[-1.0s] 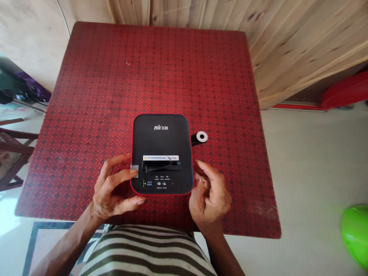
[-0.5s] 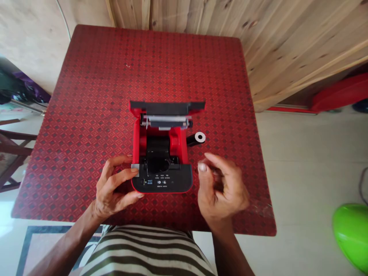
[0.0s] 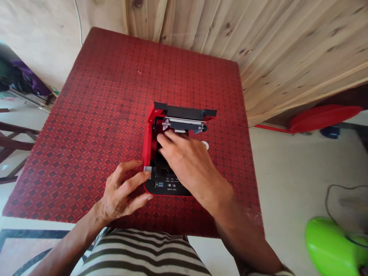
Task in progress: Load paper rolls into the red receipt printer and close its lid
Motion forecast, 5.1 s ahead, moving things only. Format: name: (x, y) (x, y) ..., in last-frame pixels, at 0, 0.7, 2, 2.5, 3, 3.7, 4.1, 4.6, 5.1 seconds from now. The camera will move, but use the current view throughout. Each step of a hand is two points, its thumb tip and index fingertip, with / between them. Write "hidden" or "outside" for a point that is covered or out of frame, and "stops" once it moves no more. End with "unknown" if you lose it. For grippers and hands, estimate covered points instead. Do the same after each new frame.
black paper roll with white end: (187, 156) (224, 167) (198, 175) hidden hidden hidden hidden hidden hidden
black paper roll with white end: (205, 146) (205, 146) (208, 147) (213, 166) (161, 150) (157, 151) (158, 150) (155, 156) (174, 157)
left hand: (149, 191)/(147, 174) (148, 189)/(148, 172) (148, 187)/(147, 172) (148, 190)/(147, 174) (147, 190)/(149, 175) (146, 190)/(149, 174) (147, 190)/(149, 174) (143, 190)/(147, 175) (137, 143)/(136, 117)
right hand: (164, 145)/(158, 144) (213, 175)/(214, 162) (201, 150)/(202, 140) (205, 172)/(211, 147) (168, 153)/(158, 141) (167, 150)/(159, 155) (166, 149)/(157, 153) (152, 178)/(152, 163) (173, 175)/(166, 172)

